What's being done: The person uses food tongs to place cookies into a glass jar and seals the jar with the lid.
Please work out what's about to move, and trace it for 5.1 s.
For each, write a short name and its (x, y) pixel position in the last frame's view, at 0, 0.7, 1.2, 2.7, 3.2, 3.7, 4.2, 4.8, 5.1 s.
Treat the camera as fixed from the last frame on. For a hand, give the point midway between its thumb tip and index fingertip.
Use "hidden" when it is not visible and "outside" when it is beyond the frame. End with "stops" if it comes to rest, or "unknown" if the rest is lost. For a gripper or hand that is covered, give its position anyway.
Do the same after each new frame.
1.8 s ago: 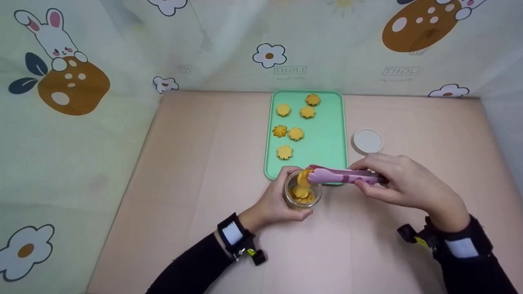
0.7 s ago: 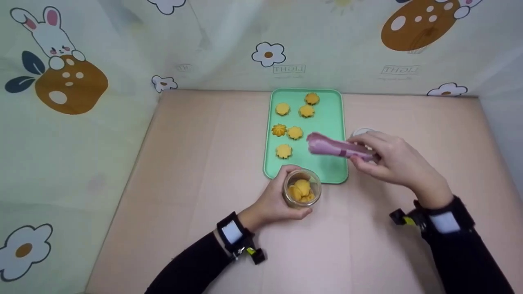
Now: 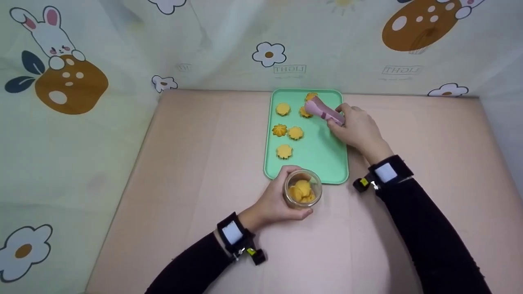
pink food tongs: (330, 115) (328, 120) (326, 125) (342, 179) (340, 184) (340, 184) (340, 161) (326, 133) (319, 137)
yellow flower-shaped cookie: (304, 112) (304, 114) (301, 119) (298, 185) (297, 191) stops
right hand: (330, 119) (327, 124) (326, 130) (343, 186) (341, 189) (340, 190) (341, 169) (323, 138) (318, 142)

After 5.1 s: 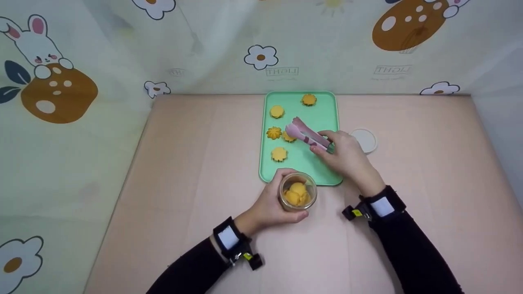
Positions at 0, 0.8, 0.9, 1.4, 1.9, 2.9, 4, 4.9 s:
pink food tongs: (314, 139) (311, 146) (311, 146) (316, 143) (333, 129) (341, 183) (335, 186) (346, 164)
yellow flower-shaped cookie: (289, 136) (288, 137) (288, 137) (291, 133) (299, 117) (295, 184) (297, 191) (297, 191)
right hand: (312, 143) (309, 151) (310, 151) (314, 148) (332, 137) (341, 192) (332, 194) (344, 172)

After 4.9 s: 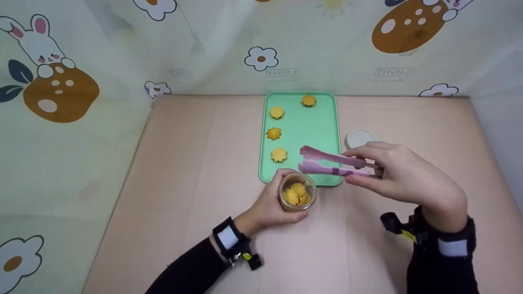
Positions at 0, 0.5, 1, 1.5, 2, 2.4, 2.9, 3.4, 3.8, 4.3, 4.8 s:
pink food tongs: (345, 166) (352, 116) (335, 103) (330, 105) (325, 109) (326, 111) (329, 115) (341, 120) (345, 161) (339, 182) (335, 185)
golden-brown flower-shaped cookie: (308, 100) (308, 100) (308, 100) (308, 100) (304, 105) (303, 107) (305, 107) (306, 104) (299, 162) (296, 184) (294, 185)
right hand: (343, 173) (349, 123) (332, 108) (327, 110) (323, 115) (324, 118) (327, 122) (339, 128) (347, 169) (340, 192) (334, 193)

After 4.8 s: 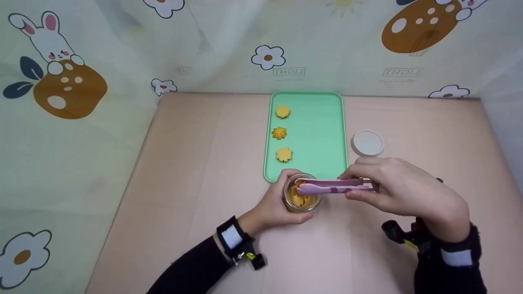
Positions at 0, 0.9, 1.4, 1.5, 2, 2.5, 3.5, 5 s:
pink food tongs: (342, 186) (339, 187) (327, 164) (324, 151) (313, 110) (305, 110) (301, 117) (353, 182)
pale yellow scalloped cookie: (283, 111) (283, 111) (283, 111) (283, 111) (283, 111) (283, 111) (280, 112) (309, 180)
right hand: (340, 194) (340, 196) (327, 170) (324, 157) (313, 118) (304, 115) (300, 122) (352, 188)

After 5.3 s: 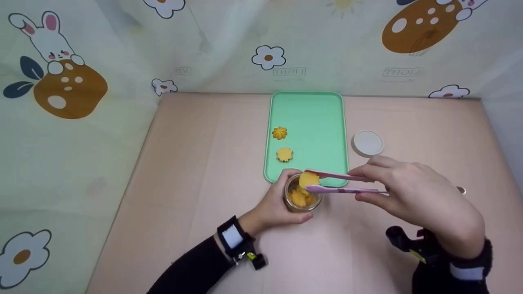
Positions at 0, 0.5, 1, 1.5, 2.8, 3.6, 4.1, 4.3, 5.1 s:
pink food tongs: (351, 184) (348, 187) (346, 184) (345, 167) (309, 157) (320, 148) (343, 155) (345, 178) (350, 186)
yellow flower-shaped cookie: (284, 154) (284, 154) (284, 154) (284, 154) (284, 154) (297, 153) (306, 151) (307, 179) (303, 190)
right hand: (349, 190) (348, 194) (346, 191) (345, 175) (308, 162) (319, 155) (346, 163) (347, 186) (349, 194)

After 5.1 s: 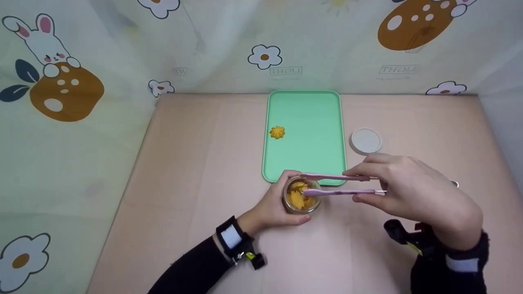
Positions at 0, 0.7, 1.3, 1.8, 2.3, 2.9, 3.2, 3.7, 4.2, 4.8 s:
pink food tongs: (347, 185) (345, 171) (346, 144) (323, 136) (299, 130) (299, 133) (308, 136) (331, 144) (334, 144) (340, 146)
orange swirl cookie: (277, 131) (277, 131) (277, 131) (277, 131) (277, 131) (277, 131) (286, 135) (304, 139) (306, 140) (299, 140)
right hand: (347, 192) (345, 179) (347, 152) (320, 140) (298, 134) (297, 138) (308, 140) (330, 149) (334, 151) (339, 154)

